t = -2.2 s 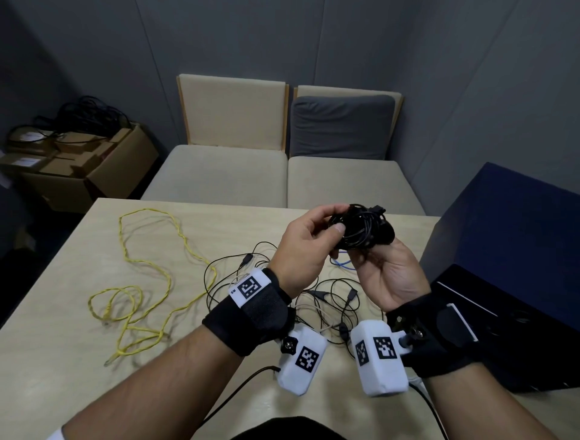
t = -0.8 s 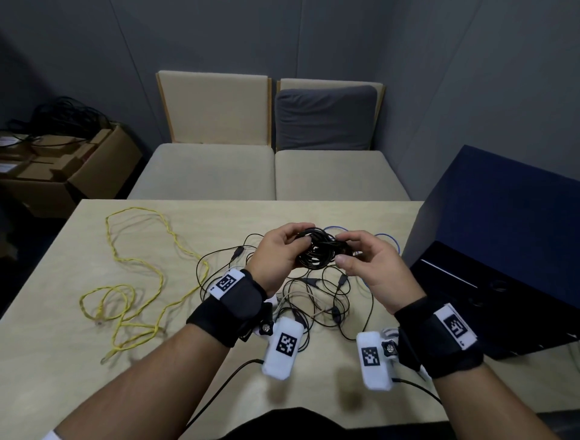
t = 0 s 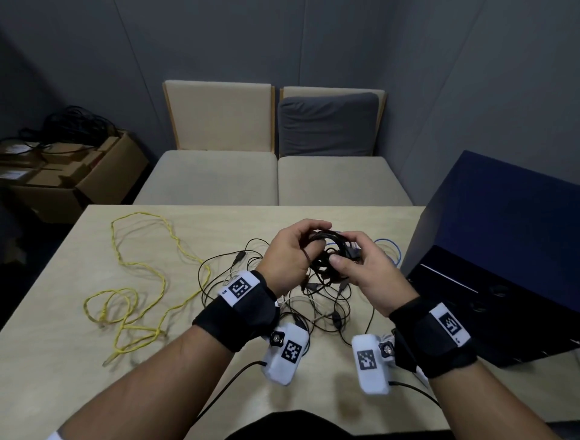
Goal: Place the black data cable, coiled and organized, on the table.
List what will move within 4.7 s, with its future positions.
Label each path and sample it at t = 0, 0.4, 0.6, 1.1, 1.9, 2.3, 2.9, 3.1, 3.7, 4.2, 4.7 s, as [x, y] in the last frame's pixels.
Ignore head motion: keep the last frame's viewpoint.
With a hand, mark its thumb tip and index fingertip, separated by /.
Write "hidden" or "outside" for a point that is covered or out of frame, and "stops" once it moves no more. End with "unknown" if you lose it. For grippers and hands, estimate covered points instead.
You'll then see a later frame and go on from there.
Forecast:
coiled black data cable: [327, 254] [328, 255] [327, 246] [319, 244] [329, 259] [337, 258] [337, 249] [332, 250] [330, 264] [325, 252] [322, 244]
left hand: [322, 242]/[331, 227] [320, 243]/[329, 227] [315, 234]/[323, 217] [305, 234]/[319, 221] [328, 246]/[328, 223] [342, 263]/[338, 215] [323, 246]/[337, 233] [319, 243]/[334, 230] [331, 257]/[340, 241] [318, 243]/[327, 233] [314, 231]/[324, 219]
right hand: [328, 257]/[334, 238] [336, 241]/[337, 244] [325, 255]/[336, 231] [325, 249]/[339, 244] [330, 241]/[334, 234] [334, 229]/[336, 241] [349, 227]/[350, 237] [351, 235]/[347, 237] [364, 216]/[359, 223] [361, 208]/[357, 220] [342, 223]/[346, 228]

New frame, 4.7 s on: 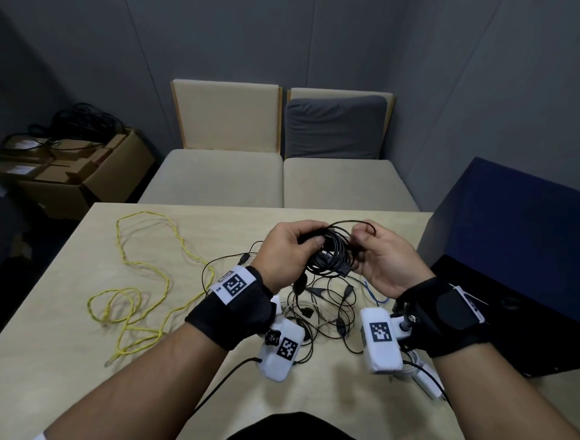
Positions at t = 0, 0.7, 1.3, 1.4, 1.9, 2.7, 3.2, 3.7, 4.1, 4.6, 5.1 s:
coiled black data cable: [330, 251] [338, 256] [329, 256] [327, 258] [329, 258] [331, 250] [329, 257] [341, 255] [332, 240] stops
left hand: [322, 237]/[333, 226] [328, 241]/[344, 233] [326, 240]/[340, 233] [324, 240]/[340, 234] [328, 237]/[340, 242] [320, 234]/[341, 216] [321, 239]/[336, 232] [335, 236]/[347, 234] [325, 225]/[334, 225] [326, 230]/[337, 233] [321, 230]/[334, 231]
right hand: [351, 230]/[355, 235] [338, 248]/[344, 235] [330, 255]/[333, 238] [330, 260]/[327, 243] [326, 236]/[324, 242] [332, 240]/[333, 225] [339, 212]/[346, 205] [357, 236]/[364, 226] [338, 236]/[331, 226] [353, 221]/[338, 219] [340, 229]/[343, 222]

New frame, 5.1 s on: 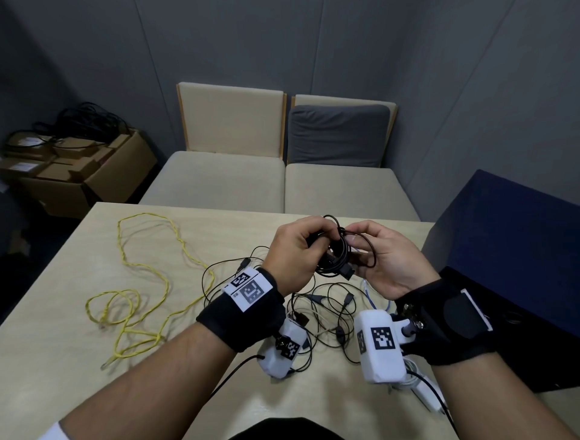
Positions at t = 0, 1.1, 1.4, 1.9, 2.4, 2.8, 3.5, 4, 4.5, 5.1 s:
coiled black data cable: [333, 252] [327, 245] [324, 246] [323, 253] [325, 247] [317, 246] [320, 244] [318, 248] [324, 239] [330, 239]
left hand: [326, 238]/[339, 240] [317, 228]/[332, 216] [317, 228]/[332, 214] [327, 240]/[331, 226] [327, 231]/[330, 220] [313, 229]/[314, 217] [318, 225]/[319, 213] [326, 226]/[323, 218] [317, 228]/[321, 221] [324, 227]/[327, 221]
right hand: [344, 238]/[347, 231] [346, 226]/[349, 230] [332, 246]/[339, 232] [335, 250]/[340, 249] [336, 252]/[348, 248] [364, 241]/[366, 236] [352, 236]/[347, 233] [331, 245]/[328, 242] [347, 266]/[346, 272] [349, 237]/[350, 225]

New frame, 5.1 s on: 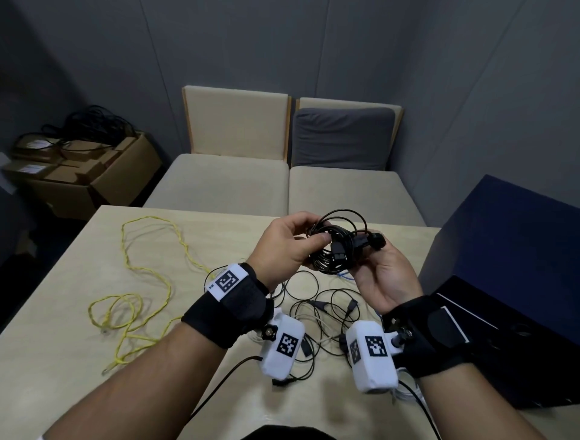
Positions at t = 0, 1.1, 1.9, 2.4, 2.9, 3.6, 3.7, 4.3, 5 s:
left hand: [328, 235]/[331, 228] [321, 227]/[333, 238] [322, 228]/[334, 232] [317, 227]/[329, 229] [323, 231]/[336, 231] [318, 235]/[331, 239] [320, 234]/[331, 238] [322, 229]/[335, 232] [324, 232]/[337, 230]
right hand: [353, 245]/[353, 232] [350, 249]/[359, 236] [346, 266]/[356, 244] [361, 261]/[355, 246] [354, 238]/[356, 238] [324, 245]/[329, 246] [323, 245]/[330, 245] [345, 255]/[337, 256] [355, 255]/[354, 234]

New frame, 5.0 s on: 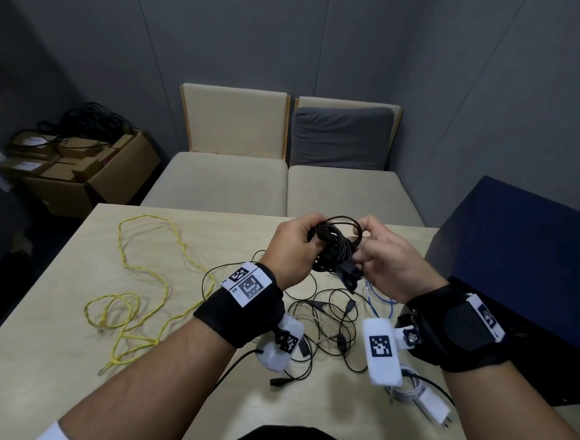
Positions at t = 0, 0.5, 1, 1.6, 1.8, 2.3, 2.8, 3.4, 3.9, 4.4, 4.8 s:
coiled black data cable: [334, 247] [330, 247] [332, 244] [327, 251] [325, 242] [341, 240] [339, 239] stops
left hand: [323, 233]/[336, 230] [319, 238]/[331, 234] [325, 230]/[332, 187] [314, 236]/[333, 228] [313, 228]/[329, 215] [326, 224]/[341, 212] [331, 216]/[341, 213] [329, 217]/[342, 210] [332, 215]/[347, 205] [330, 219]/[341, 201] [332, 223]/[341, 210]
right hand: [354, 256]/[354, 235] [315, 237]/[317, 223] [392, 206]/[385, 214] [428, 189]/[425, 192] [438, 206]/[437, 200] [351, 243]/[351, 226] [357, 243]/[343, 234] [348, 245]/[346, 237] [342, 242]/[351, 228] [357, 226]/[347, 226] [360, 229]/[360, 220]

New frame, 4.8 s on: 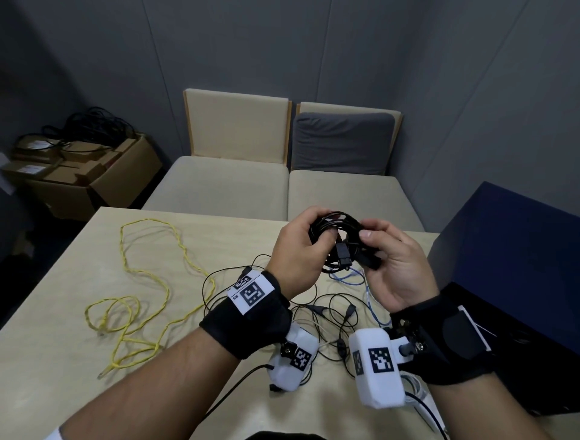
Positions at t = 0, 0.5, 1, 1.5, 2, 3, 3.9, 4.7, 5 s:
coiled black data cable: [338, 241] [342, 254] [346, 258] [352, 261] [339, 253] [335, 257] [331, 284] [337, 284] [344, 297]
left hand: [333, 229]/[341, 215] [341, 246]/[340, 235] [341, 252]/[345, 235] [349, 247]/[354, 241] [334, 242]/[339, 231] [323, 244]/[331, 225] [322, 263]/[328, 255] [331, 261]/[333, 255] [337, 283]/[336, 267]
right hand: [359, 235]/[360, 226] [356, 239]/[354, 238] [360, 247]/[364, 244] [351, 247]/[366, 244] [348, 248]/[358, 236] [344, 243]/[335, 242] [346, 267]/[333, 267] [354, 262]/[348, 267] [355, 289]/[356, 290]

